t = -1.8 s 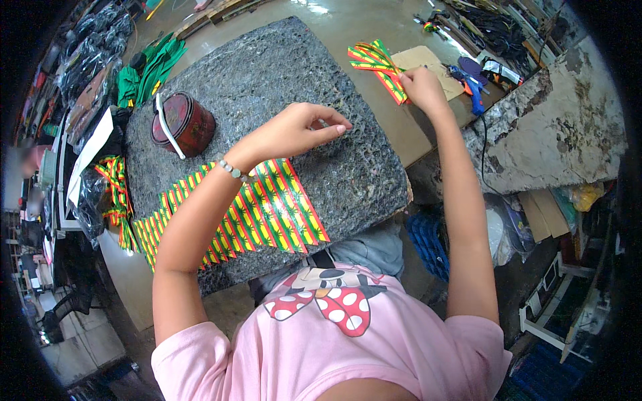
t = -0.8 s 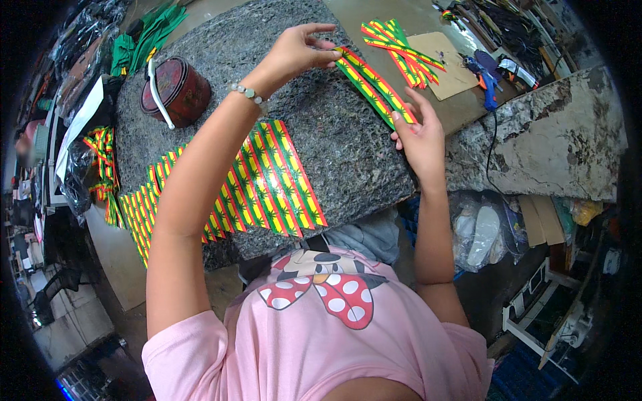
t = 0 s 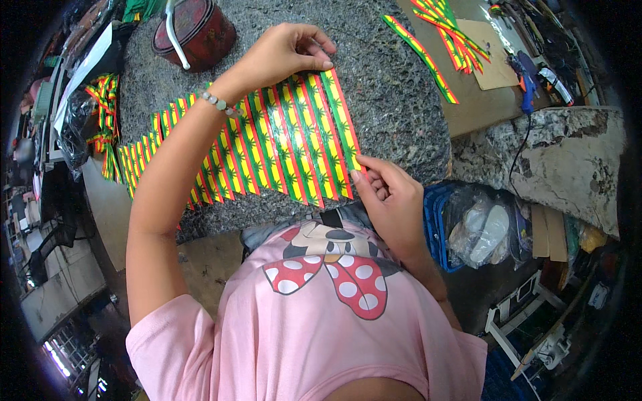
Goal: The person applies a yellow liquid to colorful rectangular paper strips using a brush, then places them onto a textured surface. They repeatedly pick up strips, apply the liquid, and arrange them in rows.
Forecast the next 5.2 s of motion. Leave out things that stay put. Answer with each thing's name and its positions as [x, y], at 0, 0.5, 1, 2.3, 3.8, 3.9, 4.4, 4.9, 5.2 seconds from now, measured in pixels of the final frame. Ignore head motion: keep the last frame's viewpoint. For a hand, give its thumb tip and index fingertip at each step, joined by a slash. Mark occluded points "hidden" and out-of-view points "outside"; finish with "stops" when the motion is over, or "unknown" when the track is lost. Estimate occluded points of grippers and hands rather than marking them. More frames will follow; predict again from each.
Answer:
red, yellow and green leaf-print strip: [423, 56] [423, 56] [423, 56] [368, 98] [364, 130] stops
red, yellow and green leaf-print strip: hidden hidden hidden hidden hidden hidden outside [380, 113] [375, 120]
left hand: [329, 65]/[329, 53] [327, 67]/[326, 58] [324, 69]/[324, 59] [342, 46]/[334, 43] [340, 51]/[339, 30] [345, 40]/[343, 26] [397, 10]/[396, 13] [357, 61]/[348, 51] [348, 67]/[338, 58]
right hand: [356, 175]/[359, 159] [355, 180]/[357, 168] [353, 182]/[353, 173] [384, 143]/[386, 122] [444, 31]/[445, 24] [442, 30]/[444, 26] [438, 15]/[438, 17] [385, 140]/[388, 127] [385, 157]/[388, 145]

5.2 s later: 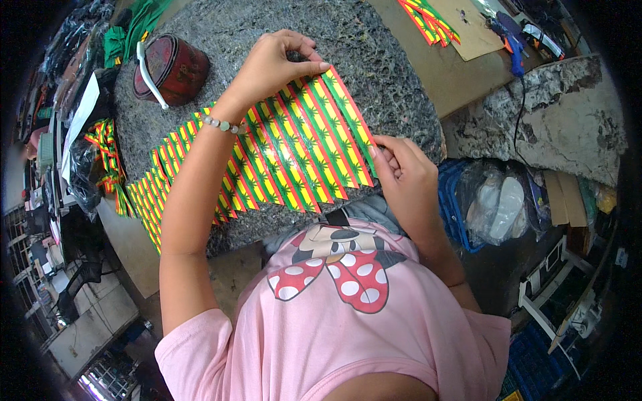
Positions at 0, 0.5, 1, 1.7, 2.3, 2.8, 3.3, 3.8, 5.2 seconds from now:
red, yellow and green leaf-print strip: hidden hidden hidden [407, 0] [397, 23] [369, 97] [366, 120] [364, 121] [372, 123]
left hand: [322, 69]/[312, 62] [320, 71]/[310, 63] [322, 70]/[313, 48] [315, 50]/[312, 37] [379, 18]/[383, 17] [340, 48]/[331, 46] [336, 63]/[325, 56] [334, 66]/[323, 58] [349, 37]/[349, 30]
right hand: [374, 151]/[376, 139] [372, 154]/[373, 144] [418, 49]/[425, 53] [428, 18]/[432, 15] [406, 30]/[407, 27] [387, 138]/[389, 123] [384, 160]/[386, 146] [387, 160]/[389, 147] [430, 17]/[430, 19]

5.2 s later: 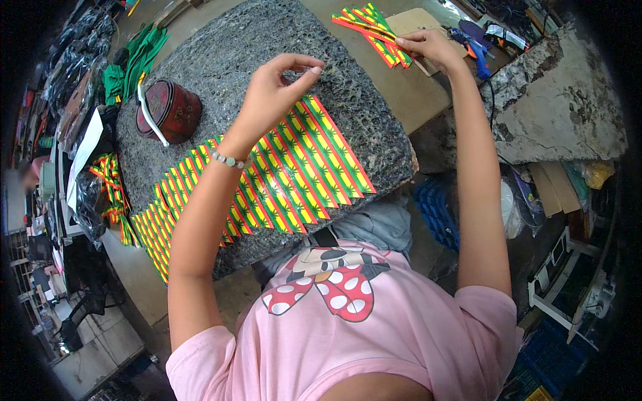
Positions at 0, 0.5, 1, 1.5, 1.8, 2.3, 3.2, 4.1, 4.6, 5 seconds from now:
red, yellow and green leaf-print strip: [369, 28] [378, 31] [348, 60] [356, 134] [355, 142] stops
red, yellow and green leaf-print strip: hidden hidden hidden hidden hidden hidden [372, 32] [364, 127] [371, 128] [363, 129]
left hand: [318, 73]/[318, 66] [377, 66]/[382, 68] [331, 33]/[340, 35] [330, 90]/[316, 90] [328, 96]/[312, 94] [326, 99]/[314, 89] [336, 83]/[334, 72] [331, 73]/[330, 63] [339, 92]/[328, 82] [330, 90]/[317, 84]
right hand: [395, 39]/[397, 42] [397, 45]/[405, 48] [377, 101]/[370, 85] [380, 171]/[381, 152] [377, 181]/[376, 164] [378, 178]/[381, 161] [393, 37]/[397, 39] [381, 157]/[380, 143] [394, 161]/[393, 147] [389, 166]/[390, 153]

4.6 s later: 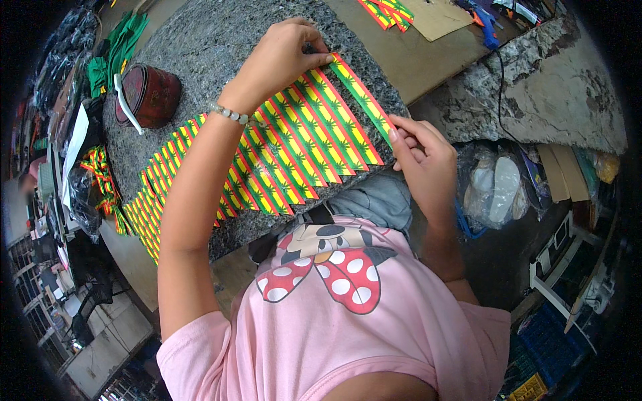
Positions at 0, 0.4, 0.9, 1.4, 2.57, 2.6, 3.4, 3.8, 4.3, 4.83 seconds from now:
red, yellow and green leaf-print strip: [363, 97] [354, 98] [353, 105] [353, 106] [360, 109] stops
red, yellow and green leaf-print strip: hidden hidden hidden hidden hidden hidden [392, 7] [372, 87] [396, 59] [368, 96]
left hand: [328, 59]/[316, 48] [318, 57]/[304, 51] [317, 60]/[304, 49] [312, 56]/[301, 44] [299, 43]/[298, 29] [300, 44]/[298, 30] [350, 44]/[349, 41] [342, 5]/outside [337, 30]/[341, 34] [326, 49]/[317, 48]
right hand: [390, 133]/[389, 118] [385, 139]/[386, 124] [382, 144]/[383, 129] [382, 145]/[384, 133] [388, 10]/[394, 5] [389, 10]/[394, 5] outside [399, 84]/[392, 68] [436, 90]/[433, 72] [398, 134]/[397, 122]

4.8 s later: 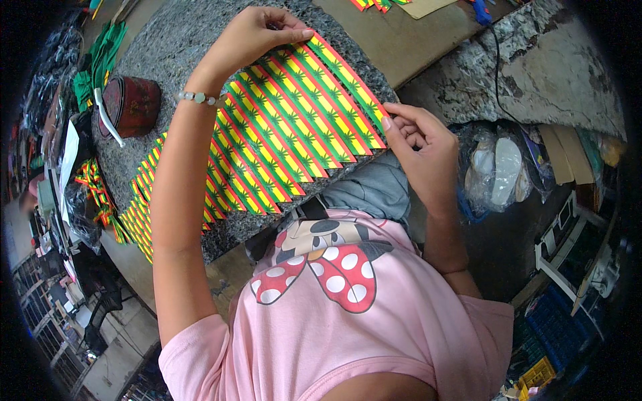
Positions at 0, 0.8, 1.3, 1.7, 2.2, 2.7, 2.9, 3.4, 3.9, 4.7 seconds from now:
red, yellow and green leaf-print strip: hidden hidden hidden outside outside outside outside [382, 27] [364, 68] [360, 73]
left hand: [305, 37]/[296, 36] [304, 38]/[294, 37] [306, 39]/[295, 33] [296, 19]/[286, 21] [341, 18]/[347, 28] outside outside outside [326, 25]/[314, 24] [321, 32]/[306, 27]
right hand: [387, 121]/[385, 108] [385, 126]/[384, 113] [385, 123]/[386, 108] outside outside [363, 30]/[361, 12] [378, 27]/[380, 11] [394, 38]/[379, 34] [395, 103]/[394, 90] [393, 110]/[392, 97]

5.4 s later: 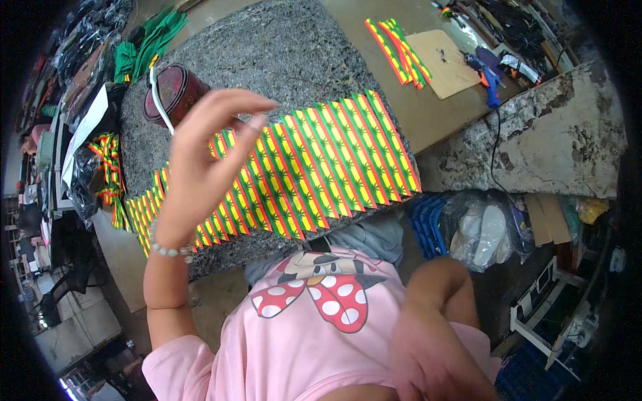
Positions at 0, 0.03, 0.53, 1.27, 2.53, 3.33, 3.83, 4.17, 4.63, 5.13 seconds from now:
red, yellow and green leaf-print strip: [396, 138] [396, 138] [392, 137] [397, 138] [306, 163] [306, 163] [306, 163] [306, 163] [306, 163] hidden
round can lid: [166, 91] [166, 91] [166, 91] [166, 91] [170, 88] [173, 79] [142, 96] [134, 162] [139, 163] [139, 163]
white-handled brush: [159, 101] [159, 101] [159, 101] [159, 101] [211, 14] [204, 31] [197, 37] [166, 37] [176, 96] [163, 139]
left hand: [268, 115]/[277, 99] [282, 119]/[289, 103] [367, 92]/[359, 83] [372, 89]/[362, 68] [183, 96]/[165, 86] [195, 64]/[180, 59] [153, 66]/[132, 66] [130, 135]/[122, 152] [130, 209]/[125, 208] [312, 381]/[312, 363]
right hand: [476, 372]/[477, 399] [460, 368]/[460, 393] [406, 175]/[407, 165] [418, 165]/[417, 153] [221, 25]/[228, 23] [209, 37]/[209, 55] [194, 58]/[205, 61] [188, 44]/[203, 36] [189, 80]/[196, 73] [185, 112]/[189, 125]

